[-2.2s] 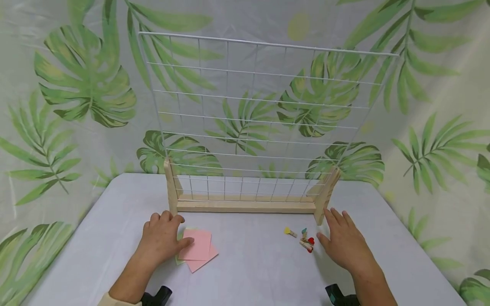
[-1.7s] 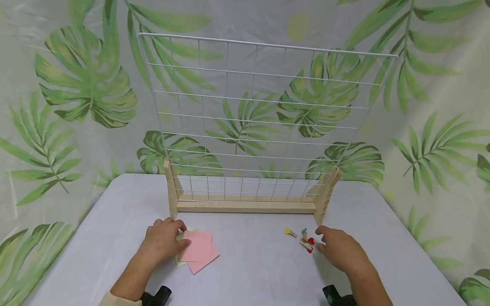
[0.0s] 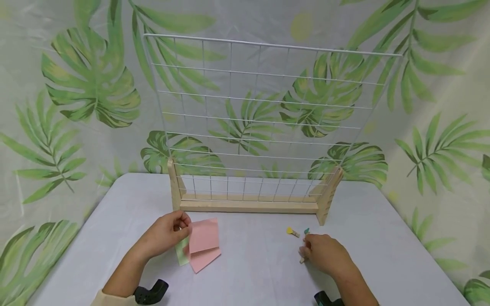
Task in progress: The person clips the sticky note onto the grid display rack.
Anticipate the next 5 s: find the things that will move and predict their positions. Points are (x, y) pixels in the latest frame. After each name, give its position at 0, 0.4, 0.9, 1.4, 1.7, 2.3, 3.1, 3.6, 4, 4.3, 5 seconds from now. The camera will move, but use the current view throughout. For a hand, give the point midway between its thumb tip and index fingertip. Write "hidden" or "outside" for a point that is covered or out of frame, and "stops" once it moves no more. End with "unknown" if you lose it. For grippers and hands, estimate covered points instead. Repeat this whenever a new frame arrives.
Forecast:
pink sticky note: (204, 235) (204, 233) (204, 230) (207, 224) (216, 213) (234, 196) (235, 193) (236, 193) (235, 194) (233, 194) (232, 192)
wooden clip with red decoration: (304, 258) (305, 261) (309, 261) (305, 256) (306, 242) (304, 243) (272, 218) (251, 188) (241, 181) (237, 180) (237, 180)
left hand: (195, 227) (196, 223) (197, 219) (201, 211) (212, 202) (228, 191) (229, 187) (225, 185) stops
right hand: (305, 248) (306, 252) (307, 253) (305, 250) (305, 244) (304, 244) (276, 217) (255, 189) (244, 180) (239, 180) (239, 179)

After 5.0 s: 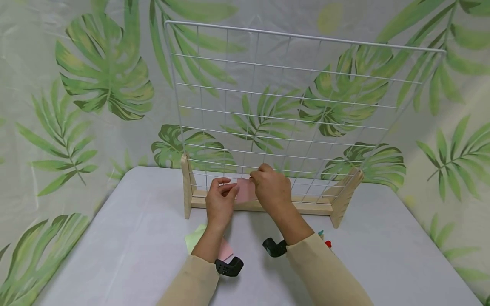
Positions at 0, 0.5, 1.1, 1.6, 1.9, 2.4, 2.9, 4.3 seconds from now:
pink sticky note: (225, 250) (225, 250) (225, 250) (225, 250) (225, 250) (225, 250) (222, 250) (282, 214)
left hand: (238, 183) (235, 181) (228, 176) (228, 183) (213, 211) (209, 235) (211, 234) (264, 205)
right hand: (254, 178) (262, 178) (304, 209) (327, 217) (310, 221) (304, 226) (305, 232) (310, 223)

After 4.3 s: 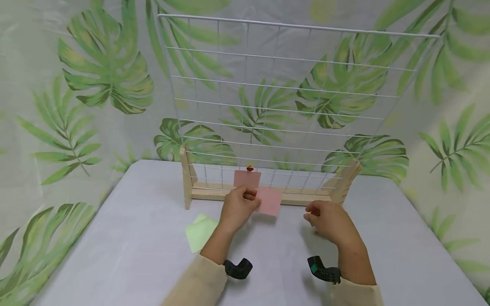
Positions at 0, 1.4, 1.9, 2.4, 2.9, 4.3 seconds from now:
pink sticky note: (268, 201) (285, 184) stops
wooden clip with yellow decoration: hidden (309, 191) (294, 178) (286, 175) stops
left hand: (261, 196) (277, 184) (276, 184) stops
right hand: (307, 215) (310, 187) (296, 178) (287, 174) (287, 173) (314, 221)

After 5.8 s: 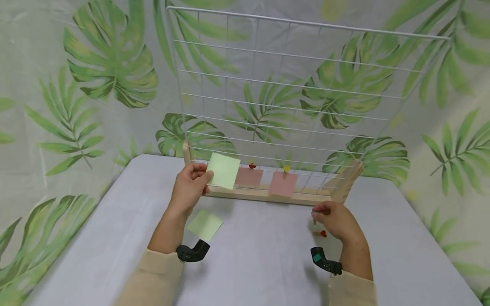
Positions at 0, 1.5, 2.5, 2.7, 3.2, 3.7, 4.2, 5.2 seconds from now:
green sticky note: (223, 171) (236, 154) stops
wooden clip with teal decoration: (315, 217) (287, 203) (255, 152) (251, 143) (237, 138) stops
left hand: (215, 170) (228, 159) (226, 159) stops
right hand: (316, 211) (290, 197) (258, 151) (254, 142) (240, 135) (239, 134) (239, 136) (240, 131)

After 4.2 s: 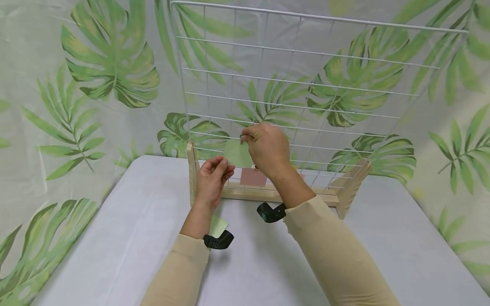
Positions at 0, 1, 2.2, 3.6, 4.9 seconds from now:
green sticky note: (218, 226) (218, 226) (218, 226) (226, 230) (265, 193)
left hand: (229, 159) (229, 157) (216, 203) (226, 213) (252, 183)
right hand: (245, 136) (245, 131) (334, 228) stops

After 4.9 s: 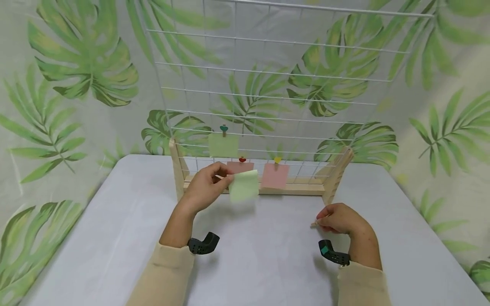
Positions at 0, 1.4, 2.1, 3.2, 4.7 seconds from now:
green sticky note: (244, 185) (261, 146) stops
wooden clip with red decoration: (316, 224) (318, 211) (318, 206) (298, 188) (266, 137)
left hand: (237, 176) (249, 158) (253, 156) stops
right hand: (321, 221) (323, 210) (322, 204) (305, 186) (269, 136)

